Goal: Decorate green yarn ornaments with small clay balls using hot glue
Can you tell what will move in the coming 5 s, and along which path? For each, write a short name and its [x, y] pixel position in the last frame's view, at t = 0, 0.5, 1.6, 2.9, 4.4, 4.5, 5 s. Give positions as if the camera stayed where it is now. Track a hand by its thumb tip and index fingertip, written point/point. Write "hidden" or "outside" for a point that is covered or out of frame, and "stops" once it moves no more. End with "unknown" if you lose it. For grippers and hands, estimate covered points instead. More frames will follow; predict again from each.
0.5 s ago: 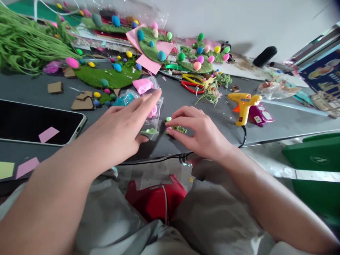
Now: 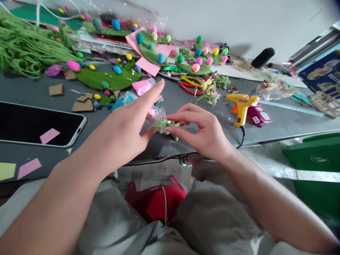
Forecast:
clear plastic bag with pink clay: [157, 118] [160, 127] [165, 129] [149, 118] hidden hidden hidden
light green clay piece: [160, 125] [163, 131] hidden [184, 107] [189, 117] [183, 124] [187, 111]
small teal clay piece: [159, 102] [159, 102] [159, 102] hidden [186, 114] [181, 121] [184, 108]
left hand: [150, 127]/[162, 85] [159, 133]/[169, 91] [167, 135]/[175, 95] [161, 134]/[152, 81] [195, 129]/[176, 102] [193, 128]/[175, 103] [181, 110]/[172, 99]
right hand: [168, 130]/[164, 121] [170, 132]/[166, 125] [170, 133]/[171, 136] [186, 104]/[188, 107] [179, 124]/[174, 110] [178, 127]/[172, 117] [194, 112]/[194, 111]

